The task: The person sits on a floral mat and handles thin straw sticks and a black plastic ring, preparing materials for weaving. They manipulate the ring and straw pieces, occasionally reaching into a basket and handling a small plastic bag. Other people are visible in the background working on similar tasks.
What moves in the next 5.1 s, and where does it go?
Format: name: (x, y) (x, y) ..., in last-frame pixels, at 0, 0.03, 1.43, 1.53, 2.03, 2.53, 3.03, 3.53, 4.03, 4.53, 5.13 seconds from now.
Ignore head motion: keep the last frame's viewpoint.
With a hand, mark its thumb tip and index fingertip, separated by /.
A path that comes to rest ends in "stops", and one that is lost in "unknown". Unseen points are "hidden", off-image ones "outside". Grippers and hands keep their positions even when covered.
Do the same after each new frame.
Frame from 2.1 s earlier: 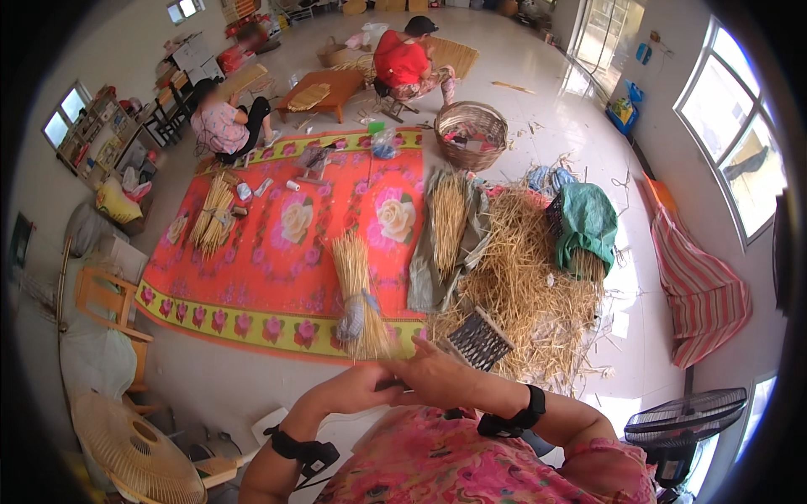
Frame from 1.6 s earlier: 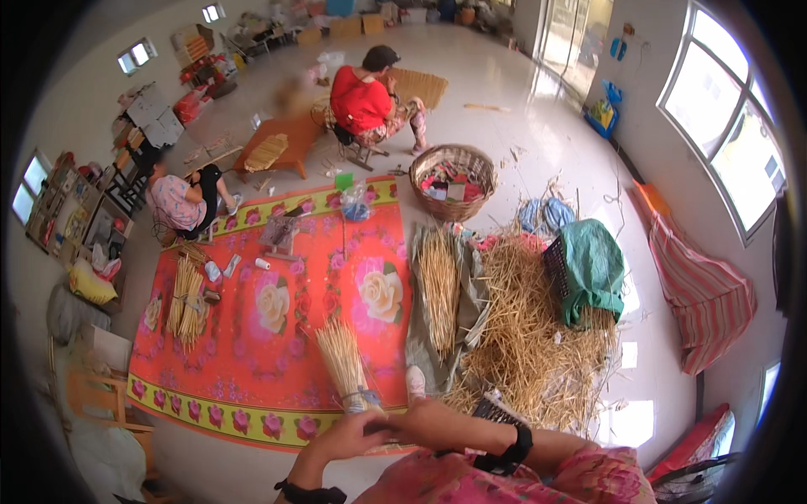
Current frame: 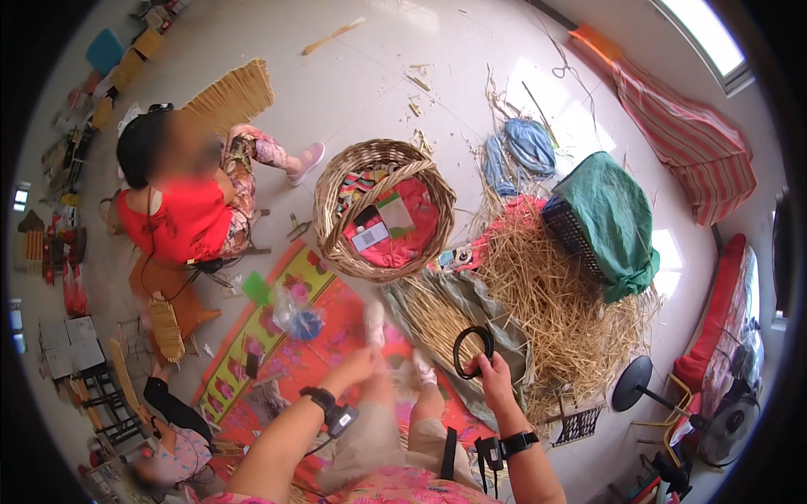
coiled black cable: (473, 352) (471, 346) (421, 224) (417, 227) (431, 305) (486, 370) (533, 454) (520, 442) (513, 433) (494, 425) (485, 427)
green and white plastic zip bag: (393, 212) (393, 212) (398, 213) (398, 226) (399, 271) (446, 316) (510, 447) (505, 437) (485, 449) (508, 402) (523, 400)
left hand: (379, 362)/(375, 359) (378, 362)/(374, 360) (342, 363)/(344, 359) (341, 366)/(344, 362) (352, 298)/(358, 302) (429, 313)/(444, 300) (471, 450)/(509, 451) (468, 472)/(502, 461) (465, 445)/(475, 429) (475, 418)/(485, 411) (492, 412)/(498, 407)
right hand: (479, 353)/(473, 358) (478, 348)/(471, 351) (406, 229)/(411, 230) (404, 234)/(411, 236) (416, 316)/(411, 310) (457, 395)/(457, 382) (526, 454)/(509, 443) (504, 441)/(493, 438) (489, 435)/(481, 428) (472, 426)/(467, 421) (471, 420)/(465, 417)

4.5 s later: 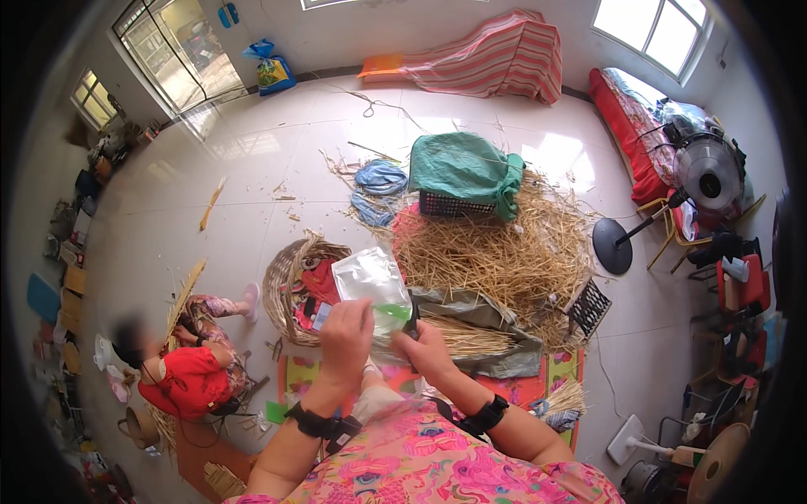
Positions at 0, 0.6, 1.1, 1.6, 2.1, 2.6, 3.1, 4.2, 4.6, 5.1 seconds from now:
coiled black cable: (412, 323) (414, 331) (427, 336) (427, 323) (435, 323) (429, 323) (422, 313) (446, 420) stops
green and white plastic zip bag: (373, 289) (386, 283) (364, 286) (367, 280) (363, 290) (358, 274) (353, 259) (406, 331) (421, 333) (436, 324)
left hand: (371, 313)/(368, 303) (380, 305)/(377, 298) (367, 302)/(361, 300) (379, 314)/(375, 311) (390, 327)/(383, 319) (388, 316)/(386, 309) (380, 307)/(377, 297) (408, 393)/(413, 386) (412, 397)/(418, 390) (415, 389)/(423, 378)
right hand: (394, 331)/(395, 334) (395, 330)/(395, 334) (468, 313)/(447, 331) (474, 307)/(453, 321) (478, 314)/(452, 324) (473, 314)/(448, 324) (459, 317)/(432, 323) (498, 369)/(417, 402) (493, 392)/(397, 416) (484, 409)/(401, 412)

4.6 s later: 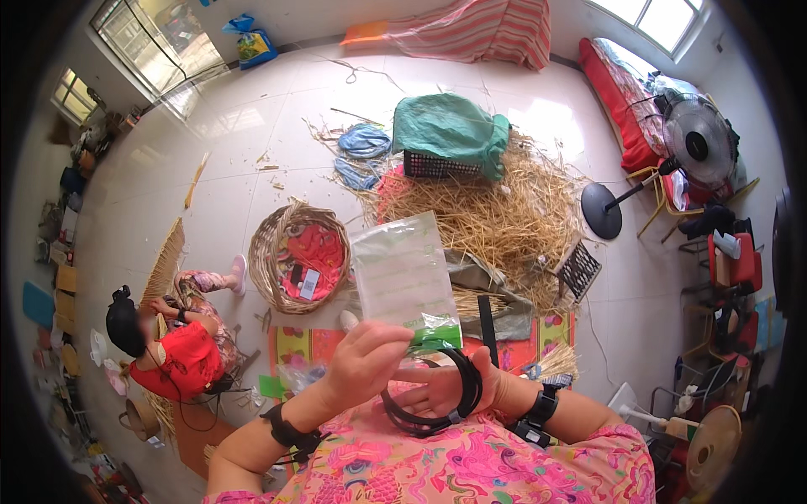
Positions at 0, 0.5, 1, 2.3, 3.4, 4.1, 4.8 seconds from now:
coiled black cable: (432, 388) (435, 383) (444, 355) (408, 314) (381, 315) (368, 315) (375, 307)
green and white plastic zip bag: (405, 283) (419, 272) (392, 238) (365, 242) (338, 247) (336, 244) (342, 239)
left hand: (398, 354)/(404, 345) (401, 345)/(408, 331) (393, 334)/(405, 313) (360, 265)/(410, 275) (347, 274)/(377, 273) (312, 252)/(396, 253) (321, 258)/(355, 252)
right hand: (484, 346)/(384, 377) (474, 364)/(387, 371) (463, 342)/(405, 344) (443, 285)/(389, 302) (415, 315)/(398, 324) (409, 316)/(389, 334) (412, 308)/(401, 327)

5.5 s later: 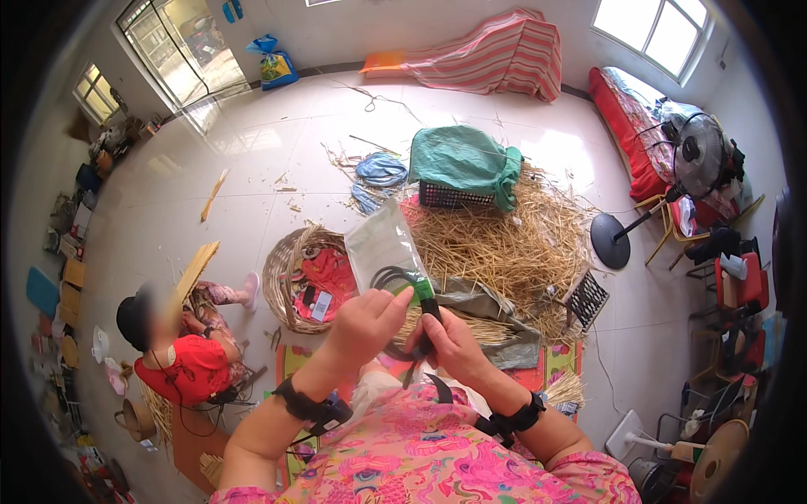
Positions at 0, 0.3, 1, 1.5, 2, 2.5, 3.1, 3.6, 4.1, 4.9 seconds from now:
coiled black cable: (405, 314) (414, 320) (405, 331) (414, 335) (414, 342) (409, 333) (420, 346) (425, 372) (418, 379) (401, 369)
green and white plastic zip bag: (387, 256) (387, 267) (373, 271) (373, 281) (383, 287) (369, 281) (384, 300) (372, 374) (370, 396) (364, 389)
left hand: (397, 308)/(406, 293) (405, 309)/(413, 293) (418, 311)/(423, 299) (410, 313)/(416, 301) (415, 308)/(418, 297) (422, 309)/(423, 300) (419, 347)/(430, 318) (403, 377)/(394, 358) (409, 379)/(407, 365) (387, 370)/(390, 353)
right hand: (426, 316)/(414, 329) (452, 293)/(419, 317) (432, 312)/(420, 331) (436, 314)/(430, 313) (428, 325)/(426, 317) (430, 314)/(439, 300) (439, 328)/(423, 300) (425, 357)/(418, 337) (427, 344)/(434, 349) (432, 346)/(423, 332)

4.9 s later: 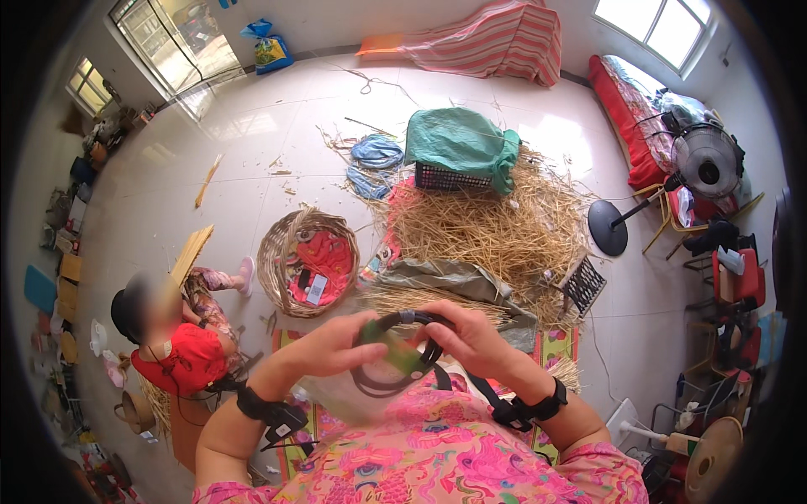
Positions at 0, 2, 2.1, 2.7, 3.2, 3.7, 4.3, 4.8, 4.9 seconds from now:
coiled black cable: (397, 353) (414, 357) (413, 365) (421, 369) hidden hidden hidden hidden hidden
green and white plastic zip bag: (359, 374) (368, 385) (367, 389) (377, 395) (379, 401) (378, 374) (388, 379) (389, 361) (393, 331)
left hand: (382, 354)/(385, 336) (402, 382)/(394, 364) (405, 386)/(398, 366) (408, 389)/(405, 366) (411, 388)/(410, 370) (396, 338)/(403, 337) (416, 333)/(439, 325) (435, 309)/(452, 283) (418, 276)/(417, 229)
right hand: (429, 329)/(420, 315) (420, 375)/(419, 368) (417, 382)/(416, 375) (426, 362)/(427, 361) (412, 374)/(421, 372) (413, 335)/(405, 345) (420, 352)/(399, 338) (430, 329)/(413, 323) (445, 311)/(427, 304)

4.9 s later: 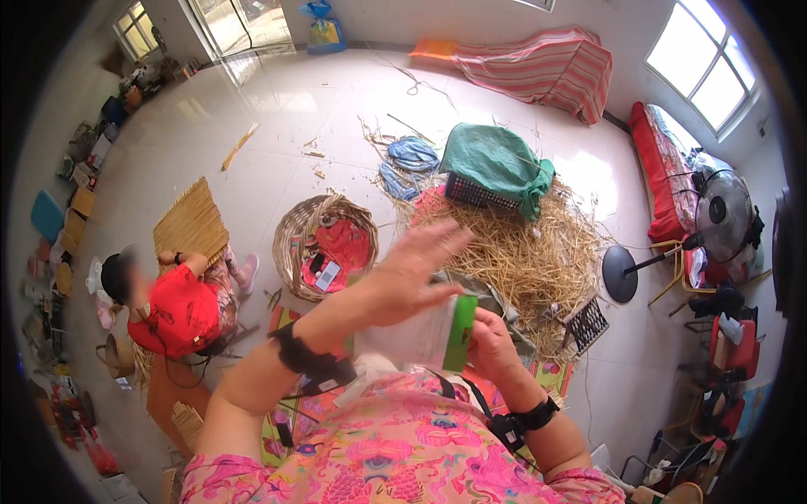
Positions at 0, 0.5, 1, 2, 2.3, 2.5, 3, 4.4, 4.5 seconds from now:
green and white plastic zip bag: (410, 330) (421, 276) (429, 281) (459, 300) (476, 347) (494, 380) (599, 400) (705, 389) (713, 388)
left hand: (450, 281)/(457, 236) (417, 283)/(429, 272) (427, 293)/(445, 288) (457, 292)/(471, 302) (470, 317)/(466, 338) (486, 352)/(486, 344) (589, 395)/(600, 401) (705, 388)/(709, 388) (712, 387)/(716, 385)
right hand: (465, 320)/(449, 310) (456, 315)/(447, 296) (448, 333)/(446, 310) (481, 347)/(501, 321) (485, 383)/(498, 365) (497, 402)/(510, 388) (592, 408)/(593, 407) (702, 391)/(703, 388) (712, 390)/(712, 387)

